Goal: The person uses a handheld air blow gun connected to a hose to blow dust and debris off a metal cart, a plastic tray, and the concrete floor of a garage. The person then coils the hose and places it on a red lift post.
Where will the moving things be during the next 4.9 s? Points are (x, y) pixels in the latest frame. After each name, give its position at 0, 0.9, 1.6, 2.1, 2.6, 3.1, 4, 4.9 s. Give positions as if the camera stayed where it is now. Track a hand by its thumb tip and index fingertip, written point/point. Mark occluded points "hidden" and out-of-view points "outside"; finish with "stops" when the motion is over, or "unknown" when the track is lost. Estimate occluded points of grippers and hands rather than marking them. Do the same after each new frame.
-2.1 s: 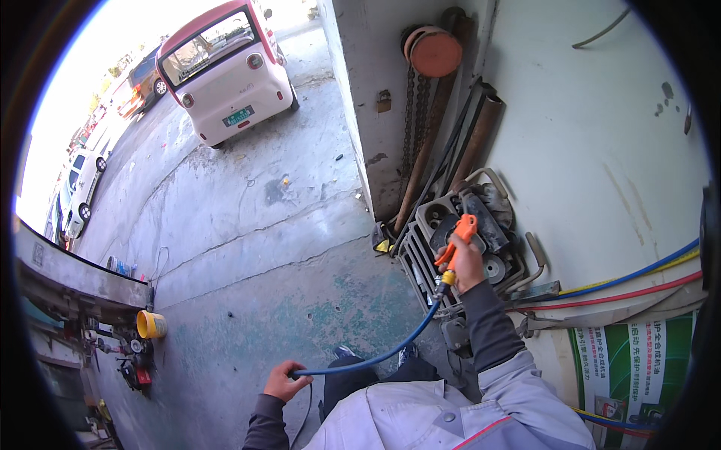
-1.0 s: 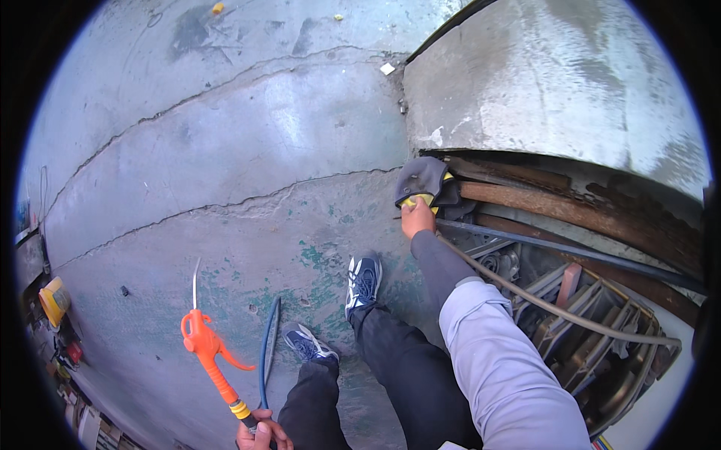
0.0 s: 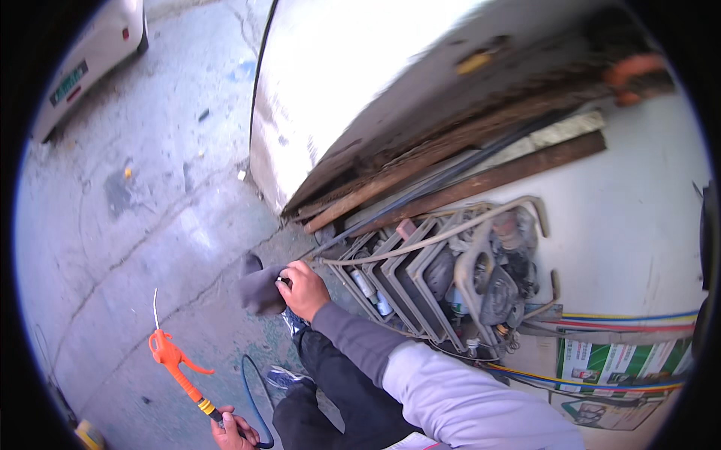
orange air blow gun: (169, 357) (234, 442) (418, 392) (429, 396) (459, 422) (458, 449) outside (445, 445)
blue air hose: (248, 388) outside outside outside outside outside outside outside
gray and yellow cloth: (261, 288) (504, 315) (516, 304) stops
left hand: (222, 414)/(228, 411) outside outside outside outside outside outside outside
right hand: (284, 288)/(288, 281) (509, 297)/(512, 292) (402, 388)/(383, 395) (437, 387)/(423, 400) (463, 418)/(456, 422) (460, 446)/outside outside (444, 441)/(441, 441)

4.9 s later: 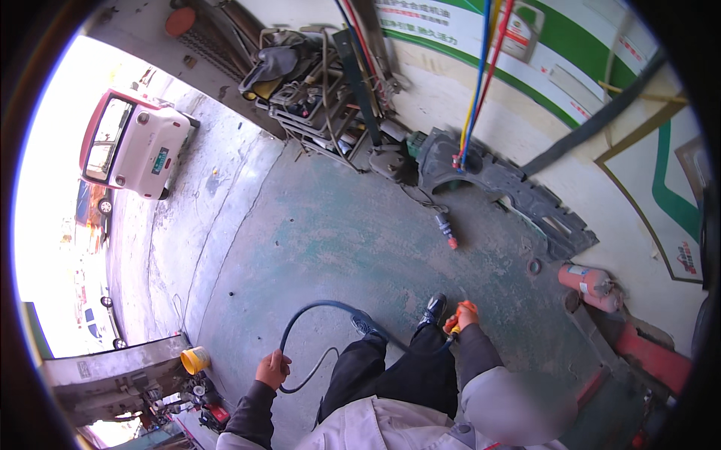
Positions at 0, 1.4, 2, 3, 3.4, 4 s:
orange air blow gun: (463, 313) (234, 220) (254, 267) (195, 305) (244, 381) (301, 417)
blue air hose: (338, 305) (206, 295) (215, 331) (215, 372) (264, 408) outside
left hand: (280, 352)/(289, 366) (203, 352)/(216, 353) (201, 381)/(209, 383) (247, 436)/(255, 442) (291, 446)/outside outside
right hand: (455, 303)/(454, 304) (229, 216)/(230, 223) (251, 261)/(252, 267) (196, 314)/(200, 312) (241, 377)/(245, 374) (297, 412)/(300, 407)

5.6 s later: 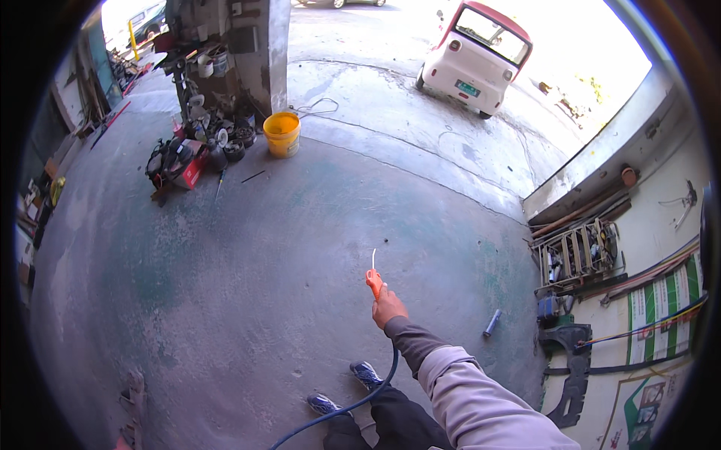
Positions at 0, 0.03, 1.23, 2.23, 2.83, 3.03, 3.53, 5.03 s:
orange air blow gun: (375, 283) (377, 284) (429, 285) (519, 288) (527, 332) (528, 358) (539, 375) (527, 391)
blue air hose: (360, 403) (359, 404) (397, 377) (478, 333) (519, 309) (529, 329) (545, 341) (548, 344)
left hand: outside outside (294, 390)/(286, 398) (431, 273)/(420, 287) (522, 256)/(515, 260) (541, 275)/(535, 278) (561, 287)/(556, 289) (535, 394)/(534, 391)
right hand: (376, 302)/(387, 285) (378, 304)/(389, 287) (425, 282)/(417, 298) (516, 284)/(509, 300) (529, 329)/(519, 336) (529, 358)/(521, 362) (539, 375)/(533, 377) (520, 428)/(516, 434)

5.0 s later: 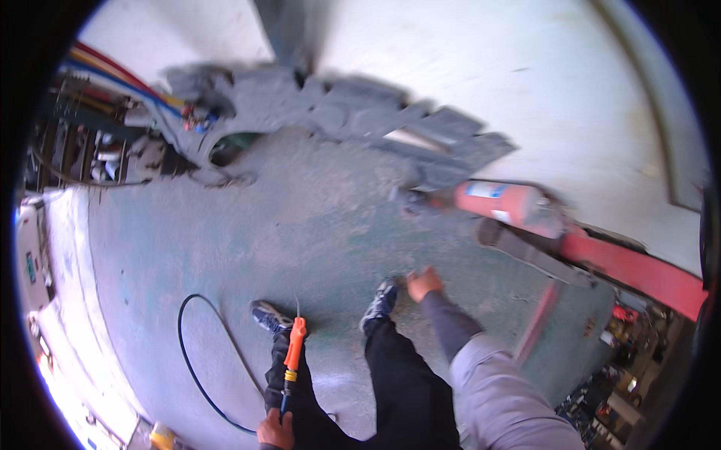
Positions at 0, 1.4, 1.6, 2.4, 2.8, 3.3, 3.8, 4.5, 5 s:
orange air blow gun: (296, 341) (223, 351) (239, 346) (421, 234) (420, 251) (357, 336) (272, 367) (216, 345) (187, 334)
blue air hose: (184, 349) (181, 348) (183, 348) (427, 381) (443, 391) (315, 407) (293, 410) (253, 428) (190, 426)
gray bottle with red cap: (415, 200) (274, 129) stops
left hand: (288, 413)/(280, 417) (244, 411)/(249, 417) (253, 408)/(259, 417) (367, 431)/(354, 428) (392, 436)/(380, 434) (381, 427)/(374, 432) (361, 431)/(356, 434) (302, 448)/outside outside
right hand: (412, 272)/(427, 268) (275, 134)/(299, 126) (284, 187)/(299, 195) (431, 233)/(420, 248) (429, 249)/(418, 267) (365, 331)/(363, 351) (279, 364)/(287, 380) (219, 344)/(226, 353) (186, 330)/(191, 344)

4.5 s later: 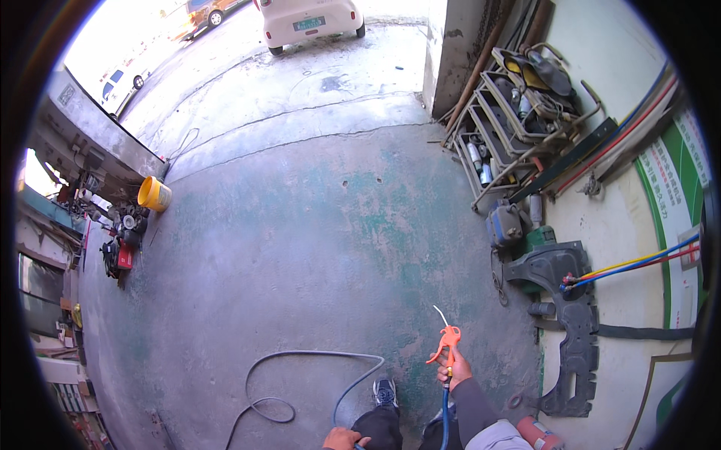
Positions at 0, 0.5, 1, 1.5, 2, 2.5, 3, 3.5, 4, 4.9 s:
orange air blow gun: (448, 342) (380, 284) (357, 233) (349, 209) (349, 206) (391, 214) (407, 192) (433, 157) (418, 141) (375, 144)
blue air hose: (349, 388) (284, 302) (318, 288) (320, 258) (317, 251) (344, 242) (348, 235) (367, 221) (359, 220) (348, 226)
left hand: (369, 439)/(356, 442) (294, 332)/(283, 339) (301, 244)/(297, 245) (296, 207)/(294, 212) (297, 197)/(295, 203) (320, 191)/(314, 195) (322, 191)/(315, 194) (323, 196)/(316, 197) (318, 197)/(312, 198) (304, 203)/(299, 202)
right hand: (455, 346)/(440, 350) (385, 283)/(373, 290) (361, 233)/(352, 238) (352, 209)/(342, 213) (351, 204)/(342, 208) (395, 211)/(384, 218) (407, 189)/(399, 197) (429, 157)/(426, 168) (414, 142)/(412, 150) (373, 154)/(380, 152)

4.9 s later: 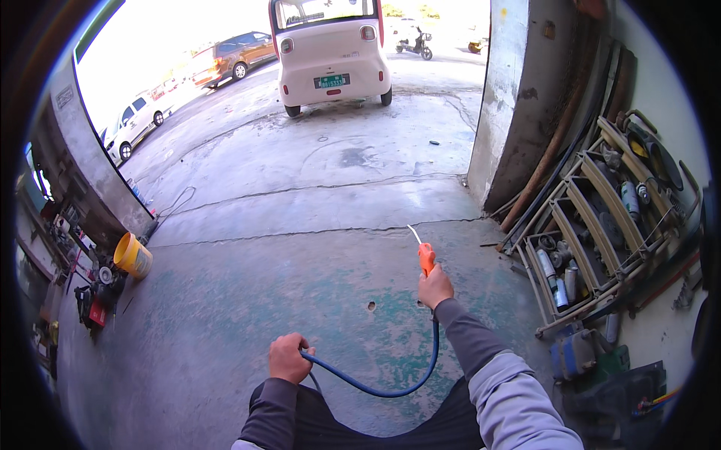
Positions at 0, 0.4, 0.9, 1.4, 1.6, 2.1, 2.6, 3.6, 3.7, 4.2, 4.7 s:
orange air blow gun: (427, 259) (396, 276) (404, 293) (381, 294) (359, 312) (343, 353) (251, 336) (40, 277) (57, 251) (102, 222) (128, 227)
blue air hose: (383, 394) (379, 396) (389, 402) (376, 404) (368, 407) (359, 433) (179, 371) (54, 265) (64, 258) (96, 241) (128, 233)
left hand: (313, 352)/(304, 350) (319, 361)/(309, 353) (333, 357)/(323, 351) (332, 348)/(325, 345) (298, 308)/(307, 310) (278, 266)/(283, 264) (230, 367)/(269, 365) unknown
right hand: (423, 275)/(433, 270) (402, 293)/(407, 287) (414, 308)/(419, 301) (389, 310)/(396, 304) (363, 326)/(373, 320) (342, 365)/(354, 356) (223, 344)/(247, 358) (77, 208)/(91, 220) (70, 228)/(87, 241) (92, 226)/(107, 234) (125, 229)/(134, 226)

